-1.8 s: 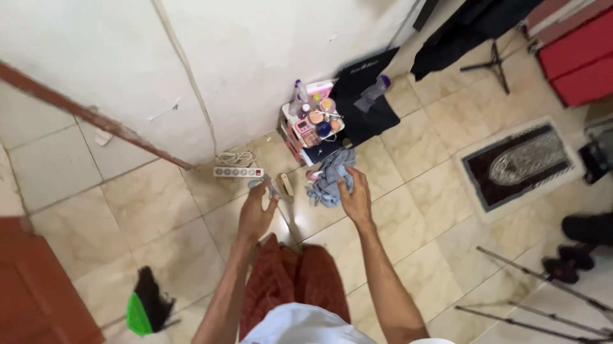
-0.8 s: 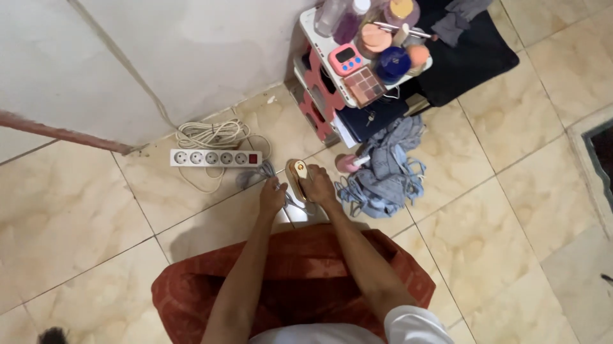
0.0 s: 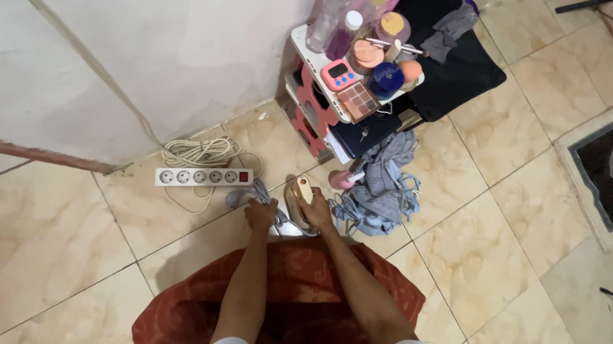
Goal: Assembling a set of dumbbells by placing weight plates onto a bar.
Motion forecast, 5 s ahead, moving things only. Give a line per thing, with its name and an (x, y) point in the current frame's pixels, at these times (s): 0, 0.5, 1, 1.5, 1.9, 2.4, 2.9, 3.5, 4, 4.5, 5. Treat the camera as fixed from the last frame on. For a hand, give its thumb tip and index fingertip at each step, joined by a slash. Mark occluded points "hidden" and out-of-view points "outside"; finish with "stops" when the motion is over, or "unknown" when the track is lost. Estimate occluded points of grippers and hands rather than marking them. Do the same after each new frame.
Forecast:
small cream iron with grey cord: (301, 201) (307, 198) (353, 184) outside outside outside outside outside outside outside outside
left hand: (277, 201)/(249, 200) (277, 200)/(272, 198) (321, 188)/(323, 192) outside outside outside outside outside outside outside outside
right hand: (299, 200)/(309, 190) (307, 192)/(313, 185) (366, 200)/(373, 194) outside outside outside outside outside outside outside outside

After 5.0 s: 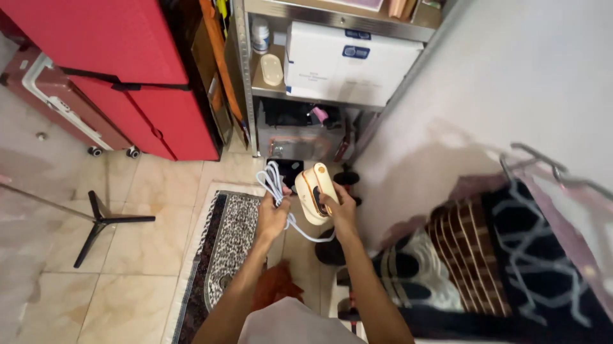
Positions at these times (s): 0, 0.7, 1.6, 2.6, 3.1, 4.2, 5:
small cream iron with grey cord: (315, 192) (315, 139) (308, 138) (294, 123) (297, 125) (290, 120) (286, 116)
left hand: (288, 198)/(287, 191) (291, 147)/(290, 143) (292, 146)/(292, 144) (285, 150)/(284, 148) (287, 153)/(283, 148) (278, 141)/(273, 128) (277, 135)/(271, 124)
right hand: (321, 198)/(325, 183) (329, 140)/(327, 132) (314, 140)/(314, 127) (290, 112)/(301, 103) (302, 109)/(308, 105) (289, 106)/(302, 98) (287, 105)/(298, 95)

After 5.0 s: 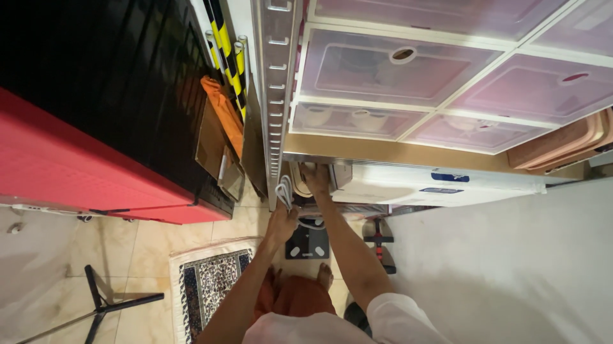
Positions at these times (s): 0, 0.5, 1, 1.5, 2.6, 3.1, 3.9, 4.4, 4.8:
small cream iron with grey cord: (302, 179) (299, 178) (299, 174) (316, 214) (317, 230) (326, 224) (306, 179) (307, 187) (303, 185)
left hand: (296, 207)/(288, 191) (293, 206)/(286, 193) (289, 207)/(285, 197) (289, 232)/(288, 227) (300, 232)/(298, 225) (267, 205)/(266, 202) (296, 214)/(287, 210) (292, 204)/(286, 193) (289, 201)/(283, 188)
right hand: (301, 164)/(312, 151) (298, 165)/(306, 152) (297, 164)/(304, 150) (315, 208)/(326, 183) (336, 239)/(324, 222) (338, 230)/(343, 213) (306, 180)/(311, 187) (307, 171)/(315, 172) (302, 166)/(313, 164)

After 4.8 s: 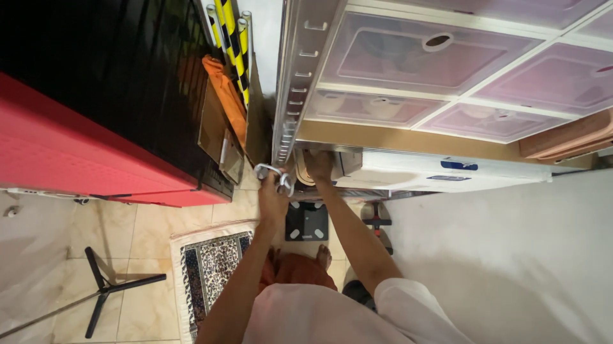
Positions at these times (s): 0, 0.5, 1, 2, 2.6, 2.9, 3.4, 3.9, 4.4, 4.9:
small cream iron with grey cord: (304, 167) (302, 167) (300, 166) (304, 175) (305, 185) (304, 191) (299, 186) (290, 183) (291, 170) (291, 170)
left hand: (289, 183)/(284, 171) (294, 185)/(287, 171) (303, 175)/(292, 167) (303, 182)/(309, 164) (305, 191)/(304, 176) (302, 192)/(299, 175) (288, 177)/(284, 175) (277, 177)/(278, 175) (268, 194)/(268, 178) (195, 287)/(178, 274)
right hand: (302, 147)/(313, 146) (298, 149)/(308, 138) (299, 170)/(306, 157) (306, 186)/(297, 182) (304, 187)/(298, 178) (302, 179)/(297, 173) (296, 179)/(292, 172) (291, 179)/(285, 174) (290, 181)/(273, 184) (236, 219)/(231, 222)

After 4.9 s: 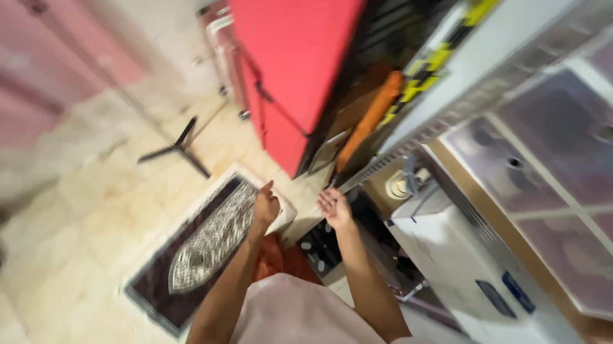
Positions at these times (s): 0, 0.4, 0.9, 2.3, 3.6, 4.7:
brown and cream patterned prayer mat: (209, 248) (209, 248) (209, 248) (196, 236) (164, 234) (154, 258)
left hand: (272, 199)/(273, 181) (205, 278)/(191, 270) outside (166, 306)/(158, 313) (87, 327)/(86, 330) outside
right hand: (334, 190)/(328, 190) (297, 194)/(290, 196) (267, 207)/(263, 208) (262, 167)/(264, 166) (239, 148)/(241, 147) (230, 40)/(229, 39)

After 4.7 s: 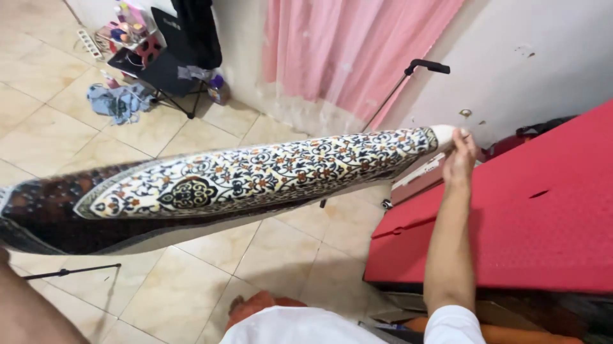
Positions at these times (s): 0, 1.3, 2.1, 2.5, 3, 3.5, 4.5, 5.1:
brown and cream patterned prayer mat: (230, 186) (289, 193) (262, 249) (261, 240) (262, 232) (249, 251) (258, 238) (254, 227)
left hand: (25, 212)/(11, 220) (266, 166)/(275, 167) (272, 203)/(276, 200) (273, 195)/(282, 196) (275, 220)/(276, 198) (260, 211)/(277, 197) (284, 216)/(271, 201) (260, 200)/(250, 200)
right hand: (457, 130)/(457, 129) (336, 190)/(338, 180) (277, 221)/(273, 213) (276, 218)/(278, 207) (275, 214)/(284, 193) (268, 215)/(290, 203) (278, 184)/(294, 194) (294, 204)/(302, 146)

